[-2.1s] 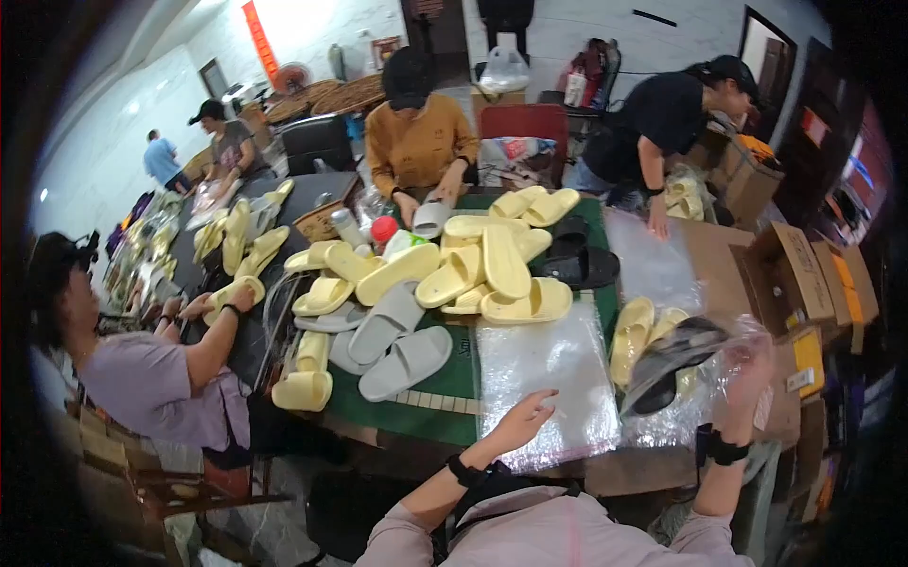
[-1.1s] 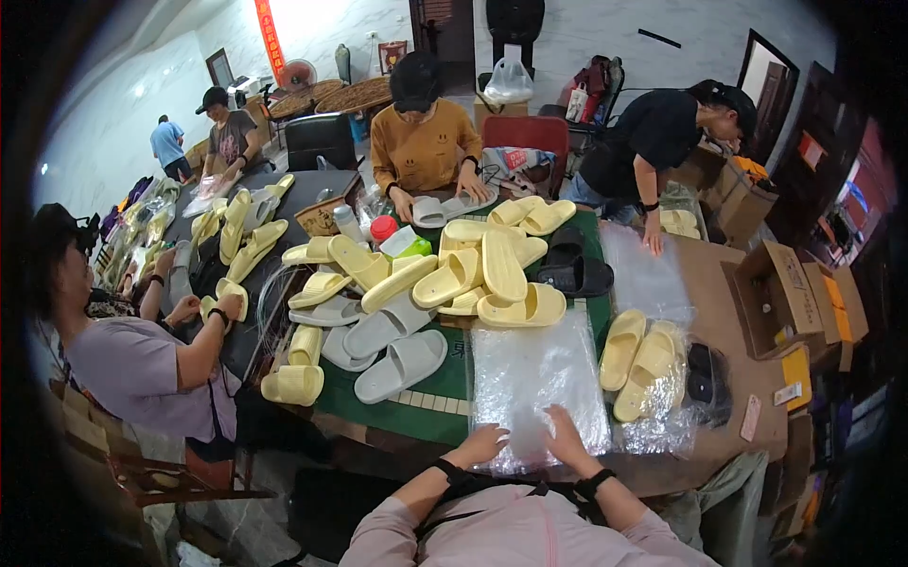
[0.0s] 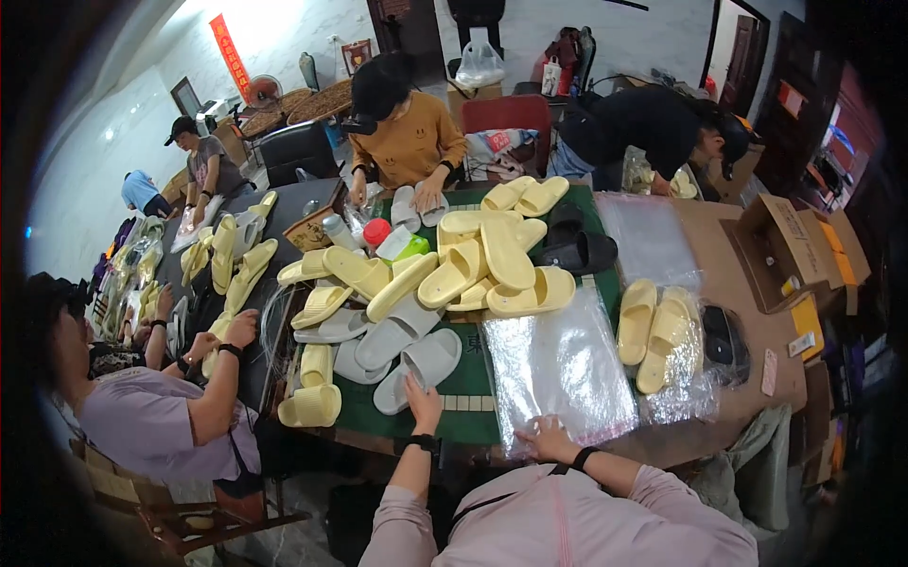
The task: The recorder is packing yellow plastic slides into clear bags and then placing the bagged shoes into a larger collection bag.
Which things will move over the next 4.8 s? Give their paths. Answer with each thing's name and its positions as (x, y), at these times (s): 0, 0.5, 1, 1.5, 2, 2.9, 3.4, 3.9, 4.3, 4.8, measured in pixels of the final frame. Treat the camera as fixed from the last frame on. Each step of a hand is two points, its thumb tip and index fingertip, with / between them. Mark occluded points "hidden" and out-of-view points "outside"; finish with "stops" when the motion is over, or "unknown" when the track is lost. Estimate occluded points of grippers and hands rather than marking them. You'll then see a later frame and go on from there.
pair of grey slides: (409, 352) (406, 353) (400, 363) (426, 375) (432, 382) (443, 362) (540, 348) (540, 372) stops
left hand: (433, 387)/(411, 373) (419, 351)/(400, 341) (411, 352)/(406, 349) (434, 369)/(431, 365) (459, 382)/(435, 369) (441, 356)/(447, 352) (542, 354)/(561, 350) (537, 436)/(535, 433) (540, 457)/(547, 446) (525, 460)/(537, 446)
right hand: (526, 455)/(516, 433) (533, 458)/(514, 437) (521, 463)/(504, 442) (534, 455)/(522, 432) (541, 458)/(527, 431) (538, 459)/(523, 434) (539, 457)/(535, 442) (537, 448)/(535, 448) (525, 388)/(530, 369) (534, 376)/(537, 371)

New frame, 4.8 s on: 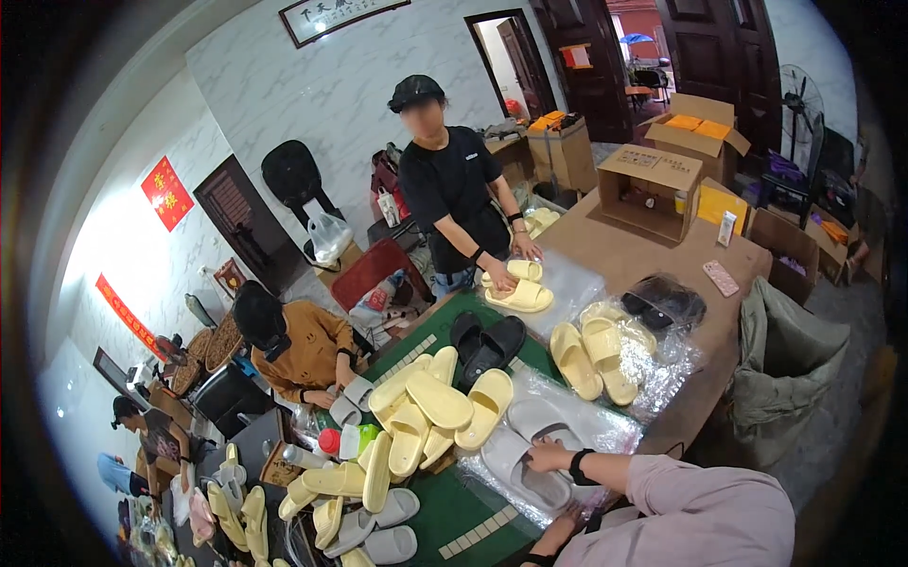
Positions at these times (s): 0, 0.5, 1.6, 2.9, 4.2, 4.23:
pair of grey slides: (536, 451) (567, 447) (588, 469) (601, 469) (594, 452) (594, 452)
clear plastic bag: (550, 442) (550, 442) (550, 442) (547, 430) (534, 453) (536, 452)
left hand: (585, 522)/(586, 504) (578, 517)/(571, 495) (550, 485)/(551, 477) (541, 490)/(535, 484) (554, 498)/(539, 490) (555, 499)/(539, 491)
right hand: (532, 464)/(533, 458) (588, 452)/(578, 444) (611, 459)/(596, 464) (606, 477)/(603, 476) (649, 367)/(607, 378) (663, 324)/(617, 332)

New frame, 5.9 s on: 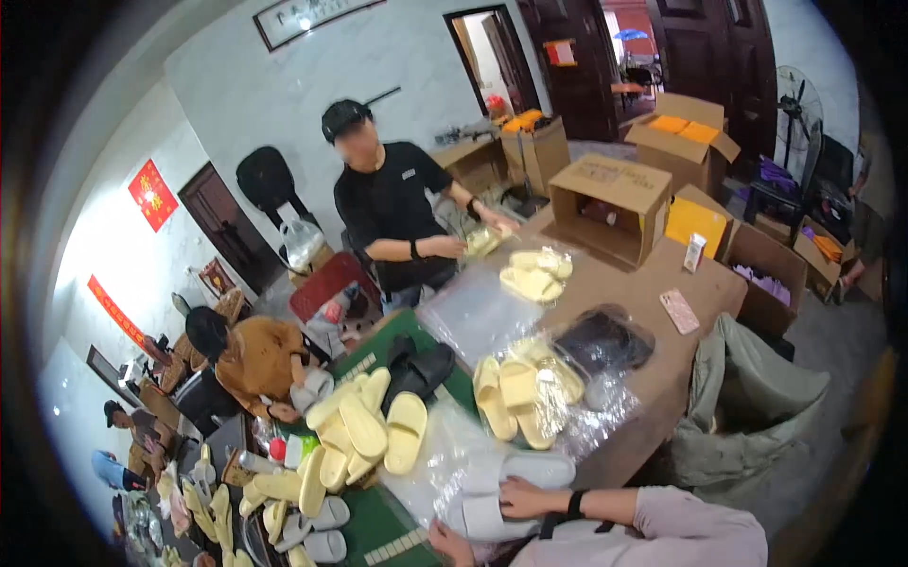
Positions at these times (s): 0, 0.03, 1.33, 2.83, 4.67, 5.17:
pair of grey slides: (508, 493) (511, 490) (500, 502) (461, 472) (475, 462) (461, 470)
clear plastic bag: (454, 475) (456, 470) (459, 478) (459, 476) (479, 464) (468, 470)
left hand: (446, 521)/(442, 517) (445, 520)/(439, 515) (452, 516)/(444, 507) (466, 510)/(446, 496) (503, 540)/(501, 540) (490, 534)/(494, 535)
right hand: (505, 507)/(506, 502) (503, 505)/(503, 501) (518, 498)/(511, 495) (483, 481)/(488, 478) (483, 485)/(476, 461) (483, 508)/(471, 492)

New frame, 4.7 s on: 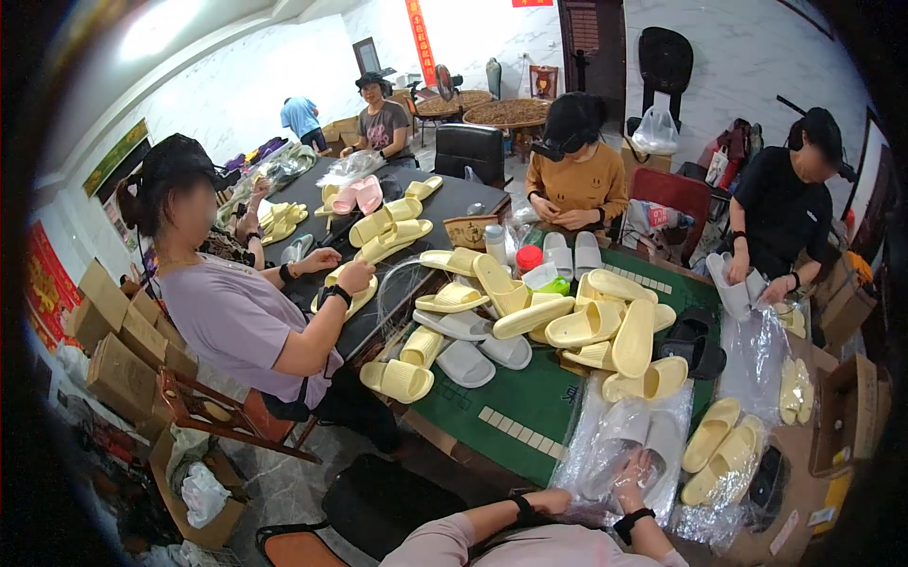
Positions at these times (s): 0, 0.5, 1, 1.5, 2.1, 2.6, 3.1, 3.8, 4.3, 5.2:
pair of grey slides: (634, 447) (635, 446) (638, 453) (642, 440) (789, 419) (760, 462) stops
clear plastic bag: (624, 447) (625, 446) (630, 447) (629, 449) (781, 429) (749, 472) stops
pair of yellow slides: (403, 370) (403, 370) (403, 370) (403, 370) (403, 370) (403, 370) (403, 370) (403, 368) (408, 371) (626, 416)
left hand: (563, 510)/(559, 507) (581, 505)/(574, 506) (605, 489)/(603, 503) (600, 473)/(607, 476) (576, 510)/(581, 497) (570, 505)/(578, 495) (474, 403)/(457, 388) (412, 378)/(388, 372) (403, 384)/(397, 380) (618, 442)/(627, 425)
right hand: (617, 467)/(638, 448) (609, 488)/(619, 468) (599, 510)/(624, 457) (664, 477)/(673, 457) (757, 475)/(769, 455) (578, 509)/(580, 493) (565, 513)/(577, 488) (554, 521)/(579, 489) stops

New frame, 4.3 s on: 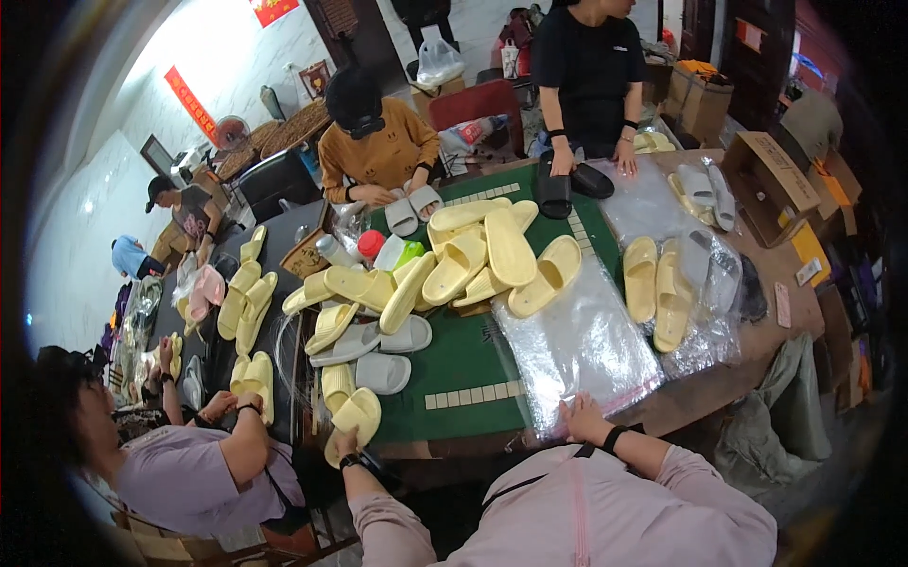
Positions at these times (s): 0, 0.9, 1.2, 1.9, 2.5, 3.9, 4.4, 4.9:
pair of yellow slides: (349, 411) (547, 322) (578, 330) stops
left hand: (353, 425)/(346, 425) (555, 351)/(552, 330) (572, 392)/(570, 385) (537, 335)/(538, 327) (526, 322)/(530, 317) (632, 327)/(643, 327) (672, 260)/(688, 264) (679, 271)/(686, 281)
right hand: (568, 441)/(563, 402) (571, 440)/(560, 405) (573, 435)/(561, 404) (534, 409)/(523, 393) (506, 426)/(491, 417) (617, 217)/(602, 219) (669, 176)/(659, 178) (670, 189)/(664, 189)

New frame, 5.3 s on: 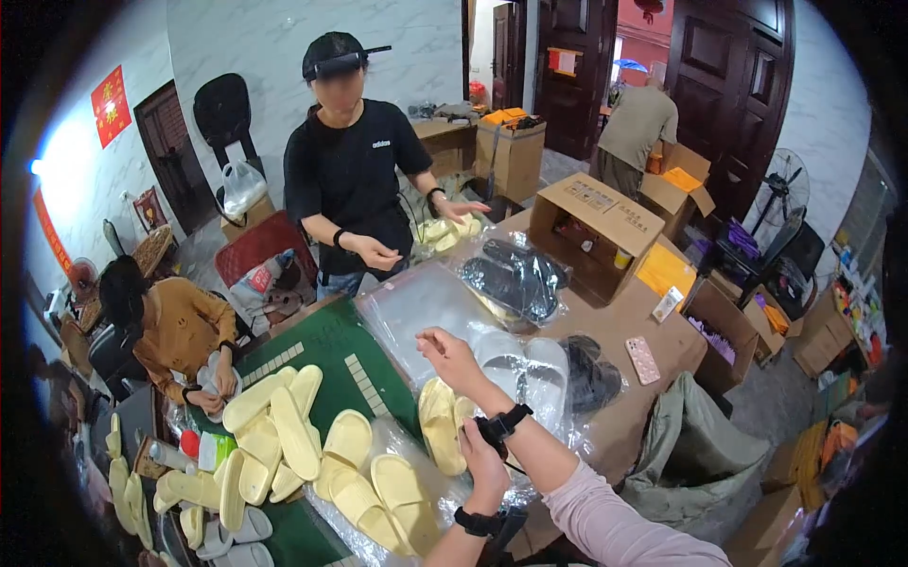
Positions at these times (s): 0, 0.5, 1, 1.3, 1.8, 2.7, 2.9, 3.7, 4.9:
pair of yellow slides: (386, 506) (386, 506) (386, 506) (386, 506) (386, 506) (386, 505) (385, 502) (392, 489) (463, 564)
left hand: (464, 422)/(483, 426) (459, 439)/(479, 443) (442, 463)/(466, 463) (414, 467)/(454, 457) (412, 472)/(452, 462) (385, 538)/(394, 537) (392, 544)/(397, 541) outside/(417, 554) (403, 548)/(404, 546)
right hand: (423, 345)/(419, 339) (412, 382)/(412, 371) (393, 399)/(392, 384) (383, 412)/(384, 396) (374, 424)/(375, 407) (389, 517)/(386, 499) (385, 512)/(385, 491) (392, 507)/(397, 494) (488, 551)/(480, 554)

